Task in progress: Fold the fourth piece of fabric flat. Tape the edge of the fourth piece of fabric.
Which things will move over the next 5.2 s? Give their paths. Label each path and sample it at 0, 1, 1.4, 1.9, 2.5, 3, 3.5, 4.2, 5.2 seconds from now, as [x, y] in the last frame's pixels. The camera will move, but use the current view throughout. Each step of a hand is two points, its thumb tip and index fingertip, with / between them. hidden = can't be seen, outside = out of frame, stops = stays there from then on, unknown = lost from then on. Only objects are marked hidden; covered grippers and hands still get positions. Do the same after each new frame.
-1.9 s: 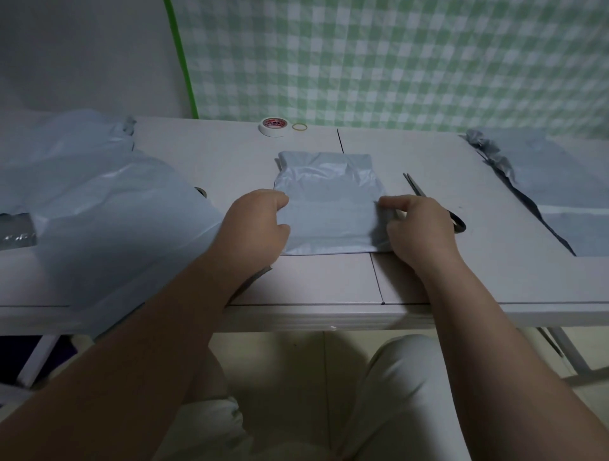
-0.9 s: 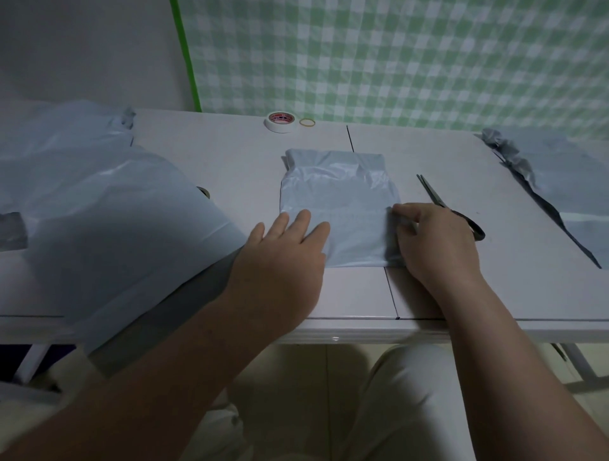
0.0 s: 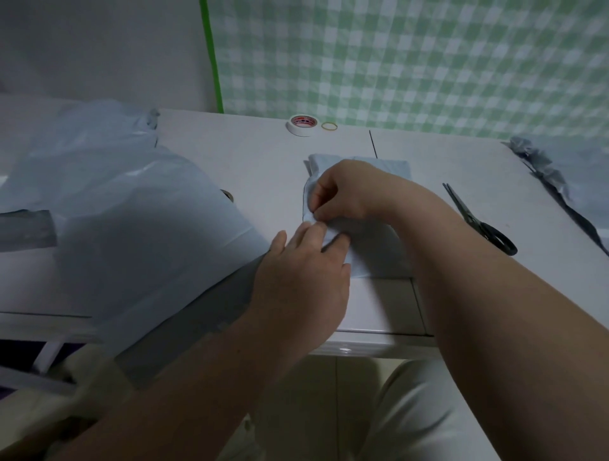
small folded grey-blue plastic fabric: [364, 233] [365, 214] [372, 214] [373, 223] [384, 230] [396, 239] [380, 220] stops
left hand: [338, 263]/[332, 247] [347, 258]/[363, 223] [346, 258]/[343, 211] [341, 256]/[346, 214] [344, 257]/[372, 227] [421, 296]/[414, 244] [378, 322]/[351, 274] [247, 260]/[231, 255] [324, 267]/[321, 249]
right hand: [317, 215]/[311, 214] [389, 206]/[388, 204] [358, 251]/[361, 217] [424, 261]/[413, 248] [388, 303]/[367, 259] [419, 309]/[399, 260] [412, 300]/[405, 265] [331, 220]/[327, 218] [377, 218]/[394, 222]

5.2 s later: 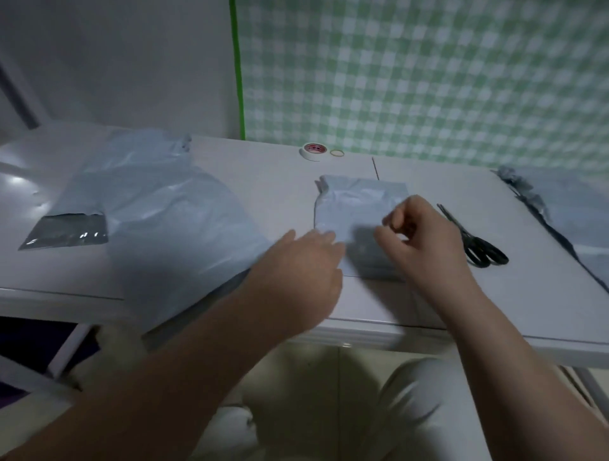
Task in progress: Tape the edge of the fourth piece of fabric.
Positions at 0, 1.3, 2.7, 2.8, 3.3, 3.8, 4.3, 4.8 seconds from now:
white tape roll: hidden [431, 275] [384, 243] [385, 247] [393, 257] [393, 262] [381, 247] [386, 251]
left hand: [335, 264]/[331, 254] [427, 274]/[450, 256] [366, 231]/[386, 231] [372, 242]/[389, 228] [385, 247]/[402, 243] [388, 259]/[395, 254] [361, 225]/[378, 218] [369, 240]/[372, 250]
right hand: [379, 226]/[393, 229] [447, 237]/[398, 241] [395, 261]/[387, 250] [405, 249]/[392, 252] [411, 249]/[412, 272] [426, 274]/[412, 287] [388, 265]/[369, 248] [383, 260]/[383, 278]

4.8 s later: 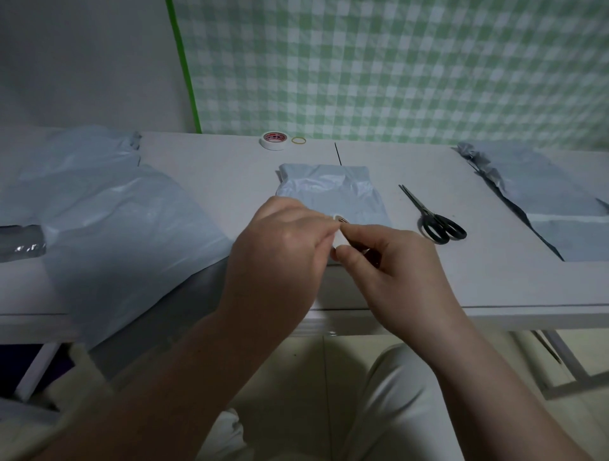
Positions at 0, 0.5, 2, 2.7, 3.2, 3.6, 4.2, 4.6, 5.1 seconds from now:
white tape roll: [341, 236] [343, 250] [365, 156] [341, 194] [332, 189] [330, 196] [318, 197] [313, 196] [311, 195]
left hand: [319, 226]/[323, 236] [317, 242]/[328, 237] [290, 139]/[287, 160] [294, 199]/[296, 200] [288, 200]/[291, 199] [284, 202]/[282, 208] [276, 204]/[268, 212] [272, 198]/[264, 204] [256, 199]/[253, 203]
right hand: [336, 245]/[335, 264] [332, 256]/[317, 249] [327, 159]/[365, 179] [328, 179]/[341, 187] [314, 182]/[329, 185] [310, 193]/[323, 194] [302, 194]/[308, 199] [298, 195]/[305, 200] [296, 197]/[306, 199]

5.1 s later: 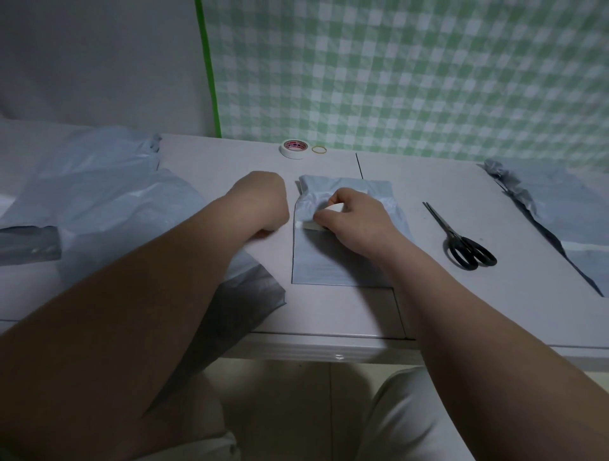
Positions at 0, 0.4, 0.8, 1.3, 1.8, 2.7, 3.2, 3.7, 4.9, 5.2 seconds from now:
white tape roll: [333, 210] [334, 209] [334, 215] [333, 220] [351, 217] [351, 213] [342, 210] [345, 214] [371, 214] [371, 215]
left hand: [275, 209]/[271, 213] [319, 248]/[315, 219] [324, 246]/[307, 213] [335, 252]/[312, 212] [335, 252]/[312, 214] [350, 249]/[327, 213] [354, 252]/[328, 210] [351, 252]/[323, 216] [357, 253]/[326, 215] [357, 252]/[335, 213]
right hand: [317, 212]/[327, 214] [314, 212]/[325, 213] [314, 195]/[330, 216] [318, 193]/[347, 218] [331, 204]/[349, 215] [361, 207]/[354, 208] [351, 199]/[359, 202] [350, 206]/[345, 203] [390, 204]/[389, 214] [396, 210]/[389, 210]

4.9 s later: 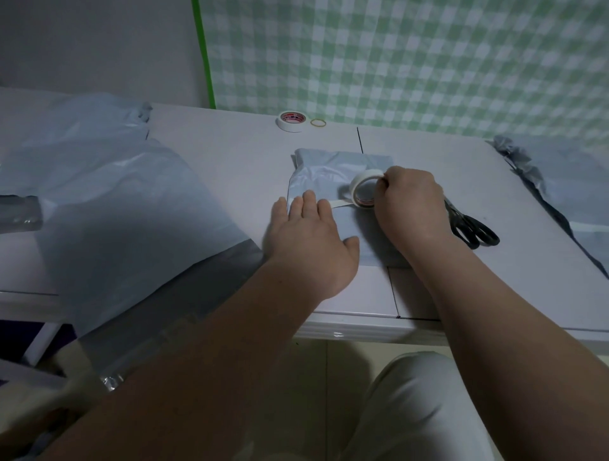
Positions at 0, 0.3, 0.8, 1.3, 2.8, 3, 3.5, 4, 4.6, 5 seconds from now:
small folded grey-blue plastic fabric: [346, 211] [346, 211] [346, 211] [346, 211] [346, 211] [346, 211] [346, 211] [349, 203] [302, 204] [292, 198]
white tape roll: [368, 189] [368, 191] [367, 192] [367, 191] [390, 197] [390, 197] [392, 198] [389, 197] [343, 193] [339, 192]
left hand: [352, 229]/[322, 190] [352, 228]/[331, 188] [363, 228]/[344, 192] [372, 218]/[343, 194] [377, 223]/[366, 195] [380, 222]/[368, 193] [325, 215]/[313, 203] [308, 189]/[318, 172] [264, 177]/[275, 163] [331, 224]/[316, 189]
right hand: [390, 178]/[387, 189] [395, 185]/[388, 186] [381, 186]/[373, 158] [379, 189]/[374, 166] [414, 217]/[400, 176] [409, 210]/[397, 184] [416, 201]/[400, 165] [409, 202]/[394, 167] [351, 191]/[351, 161] [350, 196]/[341, 177]

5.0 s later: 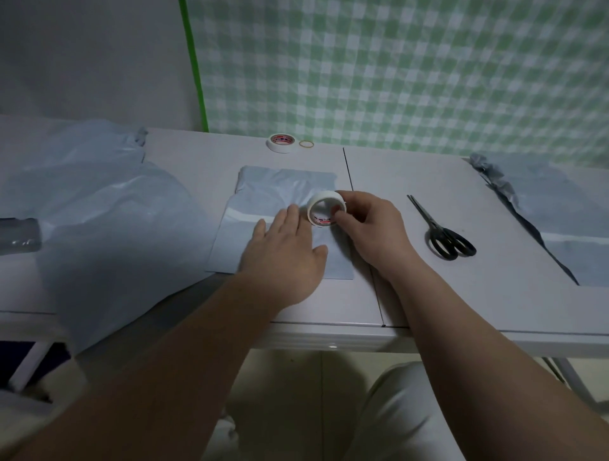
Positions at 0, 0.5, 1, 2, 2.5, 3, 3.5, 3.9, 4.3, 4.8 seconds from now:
white tape roll: [326, 209] [348, 209] [345, 209] [361, 212] [356, 211] [350, 212] [348, 212] [356, 211] [355, 210] [349, 197]
left hand: [319, 240]/[304, 206] [323, 240]/[304, 204] [329, 241]/[314, 208] [342, 245]/[329, 211] [353, 246]/[340, 213] [343, 240]/[325, 211] [274, 227]/[262, 204] [335, 215]/[326, 209] [350, 205]/[343, 213] [342, 191]/[345, 202]
right hand: [336, 212]/[328, 195] [369, 207]/[349, 186] [364, 208]/[347, 177] [381, 208]/[364, 182] [373, 211]/[360, 179] [364, 215]/[349, 183] [368, 215]/[350, 181] [383, 212]/[376, 184] [461, 240]/[461, 236] [427, 243]/[430, 228]

